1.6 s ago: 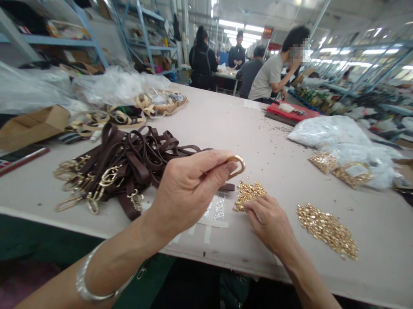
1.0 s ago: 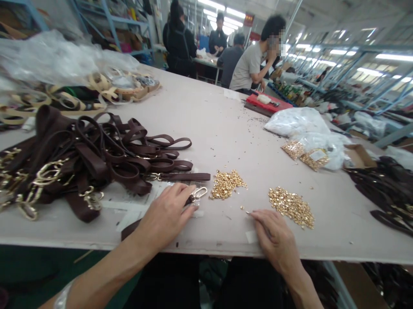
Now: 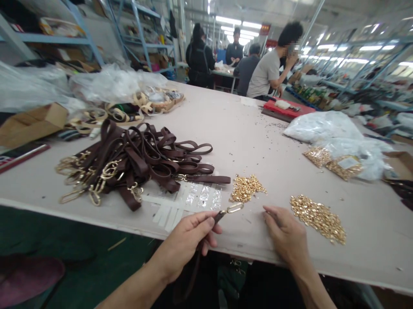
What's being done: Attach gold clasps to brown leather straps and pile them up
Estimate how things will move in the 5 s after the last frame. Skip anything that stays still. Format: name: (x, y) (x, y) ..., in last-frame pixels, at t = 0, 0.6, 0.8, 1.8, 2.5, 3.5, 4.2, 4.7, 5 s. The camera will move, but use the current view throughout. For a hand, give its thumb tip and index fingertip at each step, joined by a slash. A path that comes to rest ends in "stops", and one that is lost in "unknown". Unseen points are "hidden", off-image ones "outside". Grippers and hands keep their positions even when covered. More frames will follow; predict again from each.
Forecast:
brown leather strap with gold clasp: (199, 249) (213, 270) (215, 272) (226, 251) (231, 238) (228, 240) (275, 274) hidden hidden
brown leather strap with gold clasp: (206, 179) (206, 179) (206, 179) (206, 179) (206, 179) (206, 179) (206, 179) (213, 188) (199, 212)
left hand: (217, 219)/(222, 224) (233, 230)/(242, 233) (236, 234)/(246, 236) (241, 234)/(238, 231) (238, 239)/(238, 239) (236, 239)/(245, 237) (227, 206)/(227, 197) (207, 189)/(211, 188) (200, 206)/(199, 209)
right hand: (267, 215)/(264, 209) (236, 242)/(235, 240) (237, 242)/(236, 241) (302, 220)/(298, 213) (296, 210)/(290, 206) (246, 241)/(244, 244) (291, 259)/(290, 252) (335, 264)/(337, 255) (272, 225)/(261, 214)

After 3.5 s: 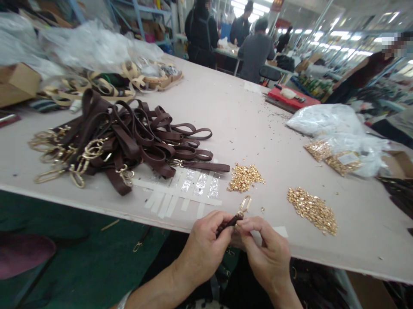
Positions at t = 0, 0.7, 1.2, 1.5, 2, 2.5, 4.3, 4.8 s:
brown leather strap with gold clasp: (223, 228) (268, 261) hidden hidden hidden hidden hidden hidden
brown leather strap with gold clasp: (205, 166) (205, 166) (206, 176) (190, 202) (183, 222) hidden hidden hidden
left hand: (232, 228)/(241, 226) (225, 194)/(224, 186) (204, 176)/(207, 175) (196, 193)/(194, 197) (199, 210)/(204, 200) (339, 239)/(333, 222) unknown
right hand: (242, 230)/(241, 233) (286, 249)/(285, 242) (325, 253)/(328, 245) (268, 215)/(258, 204) (265, 221)/(255, 219) (269, 217)/(261, 209) unknown

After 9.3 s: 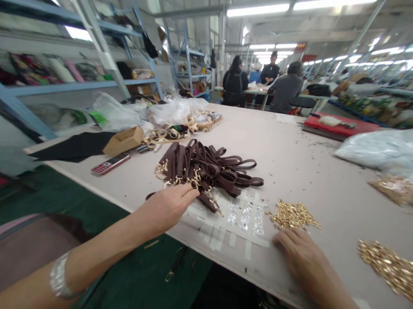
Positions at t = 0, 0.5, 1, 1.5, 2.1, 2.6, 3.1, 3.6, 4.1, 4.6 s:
brown leather strap with gold clasp: (169, 194) (232, 272) (245, 285) (258, 262) (272, 272) (287, 287) (282, 291) (288, 284) (284, 275) (286, 263)
left hand: (189, 200)/(200, 200) (248, 252)/(249, 240) (264, 267)/(265, 248) (274, 266)/(275, 249) (291, 280)/(300, 258) (291, 292)/(299, 271) (295, 270)/(292, 264) (311, 281)/(301, 264) (305, 278)/(299, 265) (301, 272)/(299, 264)
right hand: (285, 243)/(275, 247) (315, 253)/(308, 250) (312, 259)/(306, 260) (315, 260)/(310, 263) (289, 270)/(285, 273) (300, 282)/(310, 288) (372, 257)/(361, 248) (361, 248)/(349, 240) (353, 243)/(340, 238) (304, 270)/(302, 268)

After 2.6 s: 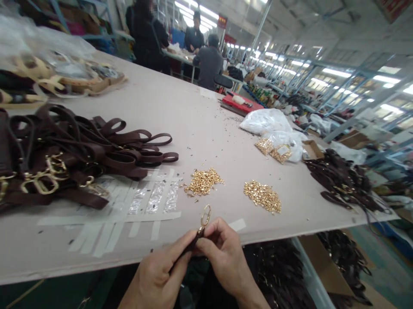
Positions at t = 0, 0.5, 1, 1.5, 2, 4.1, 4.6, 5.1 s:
brown leather strap with gold clasp: (185, 253) (184, 257) (186, 250) (184, 244) (189, 231) hidden hidden hidden
left hand: (190, 254)/(199, 231) (195, 233)/(198, 227) (203, 236)/(202, 224) (201, 235)/(199, 227) (199, 232)/(200, 225) unknown
right hand: (195, 242)/(204, 241) (248, 194)/(244, 191) (244, 191)/(239, 189) (240, 190)/(235, 190) (203, 228)/(202, 228) (198, 208)/(192, 205) (199, 206)/(196, 210) (206, 234)/(205, 233)

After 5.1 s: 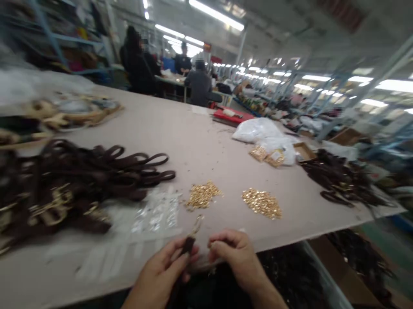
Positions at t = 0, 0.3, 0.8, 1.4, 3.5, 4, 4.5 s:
brown leather strap with gold clasp: hidden (190, 271) (193, 278) (198, 268) (209, 283) hidden hidden
right hand: (206, 249)/(206, 248) (203, 267)/(201, 266) (198, 279)/(198, 279) (224, 242)/(225, 240) unknown

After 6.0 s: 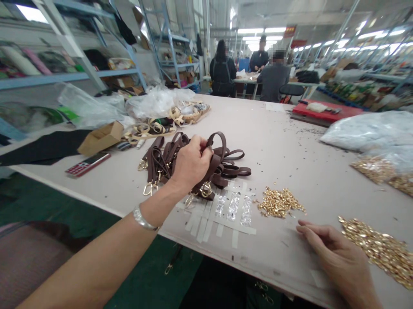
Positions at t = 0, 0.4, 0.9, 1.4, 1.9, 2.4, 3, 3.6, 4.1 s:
brown leather strap with gold clasp: (216, 150) (240, 145) (209, 218) (209, 214) (254, 263) (270, 281) (282, 284) (281, 275) (280, 268)
left hand: (209, 150)/(209, 150) (242, 137)/(238, 138) (197, 215)/(194, 208) (225, 219)/(229, 216) (265, 270)/(273, 263) (294, 293)/(312, 283) (300, 294)/(302, 272) unknown
right hand: (305, 230)/(303, 232) (310, 233)/(307, 239) (302, 251)/(296, 247) (295, 263)/(290, 261) (282, 279)/(277, 281) (287, 285)/(283, 282) (299, 281)/(308, 285) (372, 257)/(360, 253) (361, 261)/(361, 260)

